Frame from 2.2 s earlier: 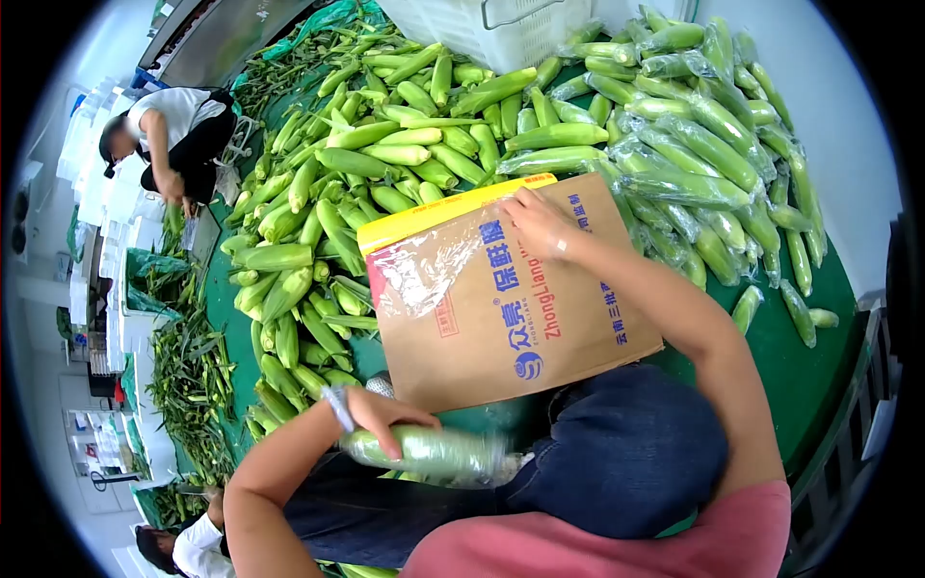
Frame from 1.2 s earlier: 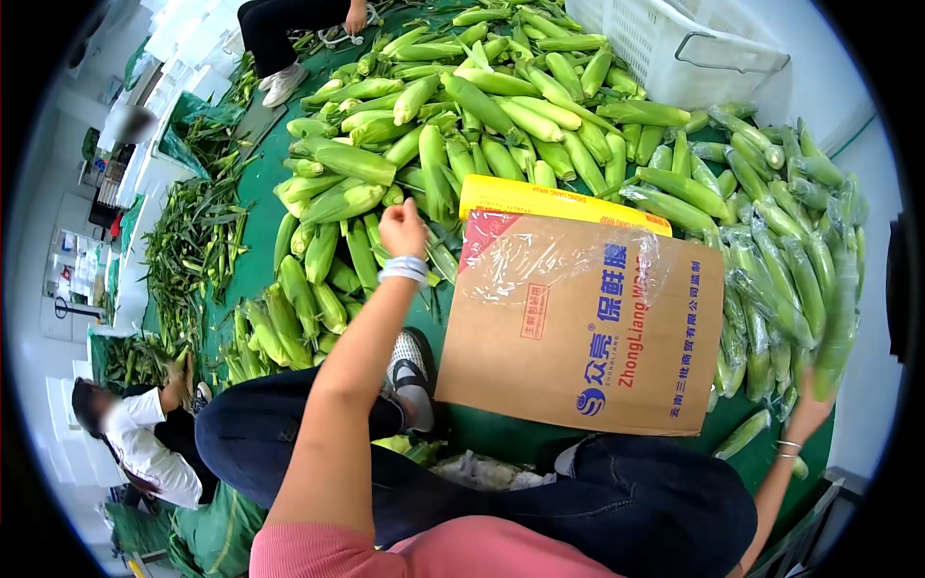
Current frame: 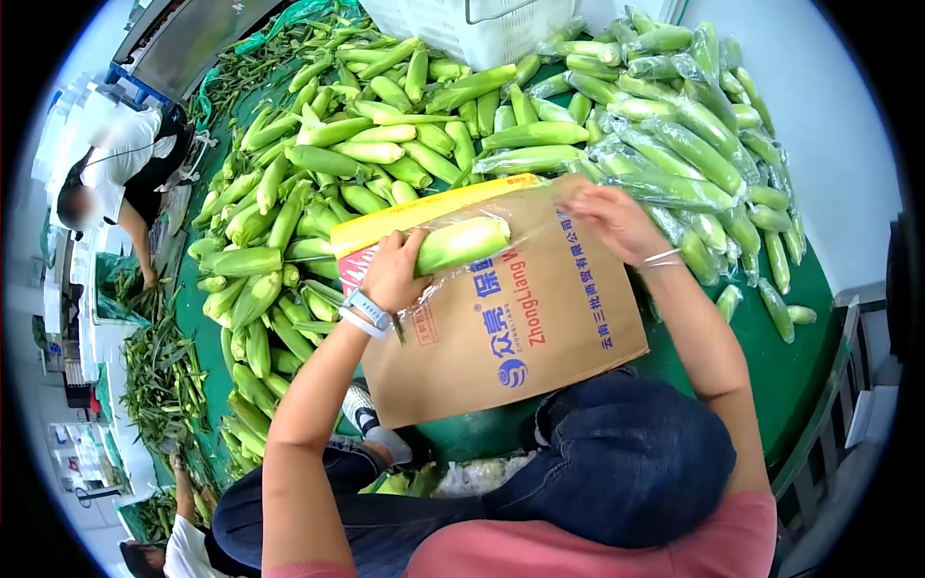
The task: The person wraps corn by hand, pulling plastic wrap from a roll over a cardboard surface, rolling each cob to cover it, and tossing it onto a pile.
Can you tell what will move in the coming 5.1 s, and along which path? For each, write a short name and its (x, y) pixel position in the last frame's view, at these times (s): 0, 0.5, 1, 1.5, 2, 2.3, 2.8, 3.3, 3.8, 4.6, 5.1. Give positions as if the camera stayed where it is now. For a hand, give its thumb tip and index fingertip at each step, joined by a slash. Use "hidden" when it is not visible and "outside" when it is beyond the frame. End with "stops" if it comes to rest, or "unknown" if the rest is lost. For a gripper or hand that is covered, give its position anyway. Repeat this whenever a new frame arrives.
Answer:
green corn cob: (454, 246) (440, 238) (485, 358) (451, 253) (390, 500) (358, 380) (450, 352) (798, 160) hidden hidden hidden
green corn cob: (241, 262) (241, 262) (241, 262) (241, 262) (241, 262) (241, 262) (241, 262) (246, 261) (249, 300) (423, 219) (460, 240)
left hand: (428, 276)/(426, 232) (385, 315)/(374, 313) (470, 416)/(459, 389) (467, 287)/(452, 244) (351, 532)/(415, 512) (341, 396)/(367, 344) (442, 302)/(463, 333) (243, 247)/(245, 269) (273, 290)/(245, 298) (395, 261)/(375, 215) (455, 301)/(436, 268)
right hand: (566, 207)/(562, 214) (453, 261)/(437, 223) (470, 364)/(453, 339) (466, 205)/(460, 201) (477, 248)/(468, 229) (436, 374)/(417, 346) (493, 310)/(472, 299) (797, 192)/(807, 194) (600, 234)/(597, 196) (543, 263)/(549, 267) (456, 262)/(446, 222)

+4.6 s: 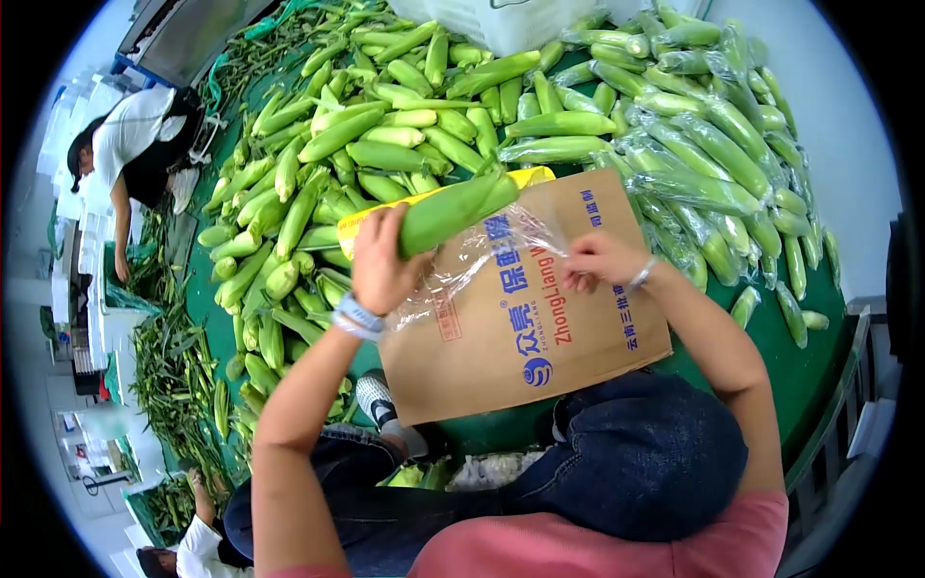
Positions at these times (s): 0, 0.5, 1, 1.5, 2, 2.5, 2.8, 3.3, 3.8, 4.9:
green corn cob: (451, 212) (490, 237) (513, 359) (488, 266) (441, 474) (440, 305) (492, 263) (823, 190) hidden hidden
green corn cob: hidden hidden hidden hidden hidden hidden hidden (334, 202) (289, 191) (342, 256)
left hand: (420, 255)/(399, 206) (483, 299)/(465, 264) (419, 423)/(412, 425) (500, 315)/(483, 246) (417, 477)/(450, 443) (429, 303)/(411, 264) (429, 213)/(424, 236) (340, 204)/(327, 212) (285, 184)/(280, 187) (334, 238)/(328, 215)
right hand: (573, 261)/(579, 265) (485, 259)/(476, 216) (521, 381)/(503, 338) (474, 195)/(482, 186) (506, 221)/(503, 206) (485, 396)/(462, 373) (581, 274)/(580, 230) (801, 226)/(804, 231) (580, 258)/(591, 231) (543, 224)/(571, 219)

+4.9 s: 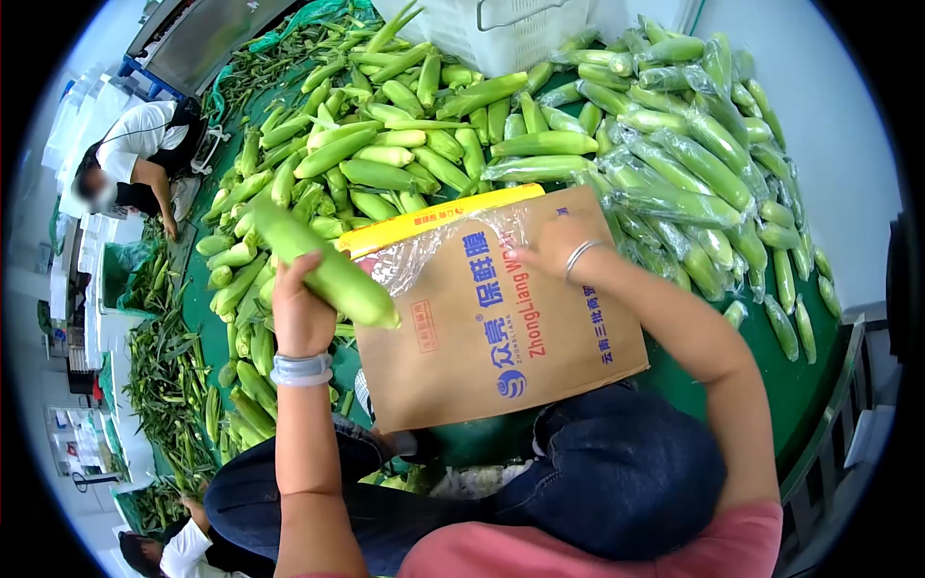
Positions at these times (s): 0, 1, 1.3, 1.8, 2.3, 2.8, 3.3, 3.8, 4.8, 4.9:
green corn cob: (324, 266) (446, 246) (482, 346) (459, 285) (409, 495) (420, 340) (600, 245) hidden hidden hidden
green corn cob: (293, 227) (293, 227) (293, 227) (293, 227) (293, 227) (293, 227) (293, 227) (305, 212) (477, 255) (500, 257)
left hand: (317, 249)/(313, 228) (398, 312)/(384, 305) (373, 430)/(373, 432) (490, 333)/(465, 265) (396, 505)/(427, 480) (382, 289)/(375, 280) (348, 237)/(350, 252) (309, 241)/(289, 228) (492, 311)/(467, 260) (514, 318)/(495, 270)
right hand: (517, 240)/(546, 236) (437, 272)/(419, 235) (483, 367)/(463, 334) (444, 218)/(441, 206) (471, 247)/(468, 231) (447, 386)/(448, 358) (636, 263)/(642, 234) (619, 223)/(629, 212) (494, 303)/(490, 274) (519, 312)/(498, 292)

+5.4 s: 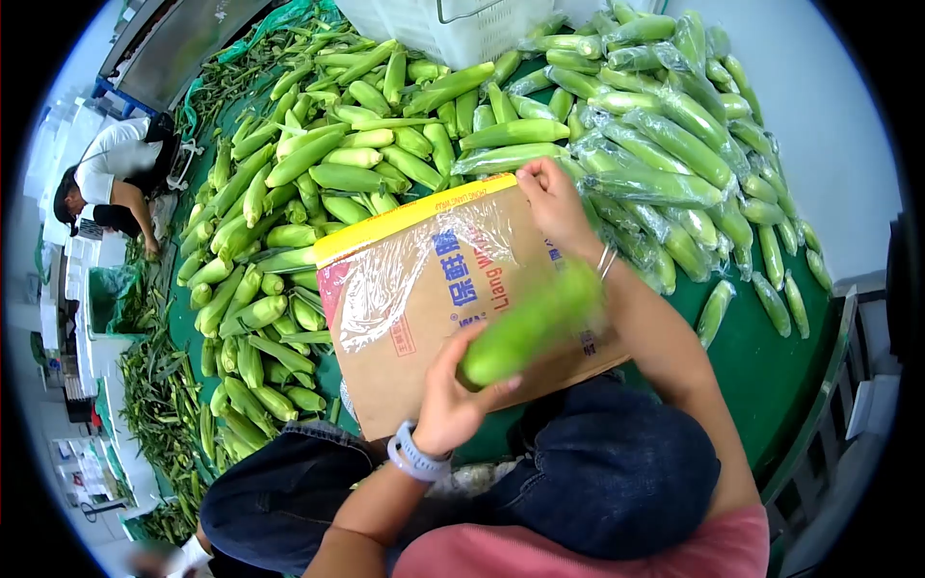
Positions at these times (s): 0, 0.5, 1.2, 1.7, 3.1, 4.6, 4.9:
green corn cob: (529, 324) (419, 235) (451, 299) (435, 300) (513, 266) hidden hidden
green corn cob: (347, 178) (347, 178) (347, 178) (347, 178) (347, 178) (411, 243) (449, 299)
left hand: (509, 375)/(483, 323) (410, 275)/(389, 240) (373, 394)/(371, 398) (476, 341)/(453, 279) (447, 257)/(453, 260) (381, 320)/(363, 307) (331, 372)/(343, 378)
right hand: (516, 185)/(522, 191) (550, 227)/(547, 239) (456, 322)/(440, 286) (425, 217)/(434, 209) (591, 235)/(594, 210) (421, 252)/(407, 218) (464, 328)/(453, 291)

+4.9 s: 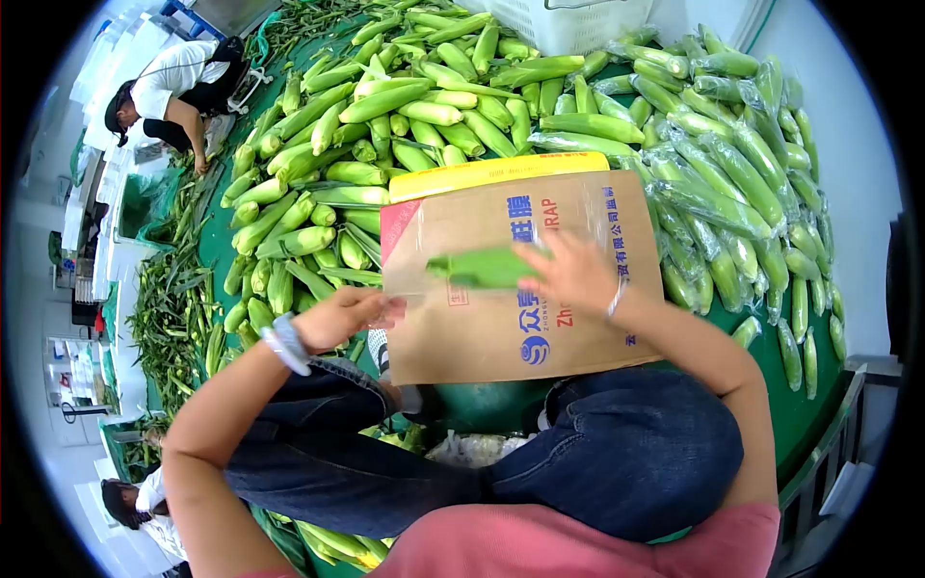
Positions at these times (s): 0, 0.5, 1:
green corn cob: (499, 267) (511, 270) (429, 410)
left hand: (385, 301)/(394, 311) (525, 322)/(524, 264) (410, 419)/(442, 396)
right hand: (524, 288)/(522, 251) (517, 190)/(521, 183) (552, 203)/(553, 195)

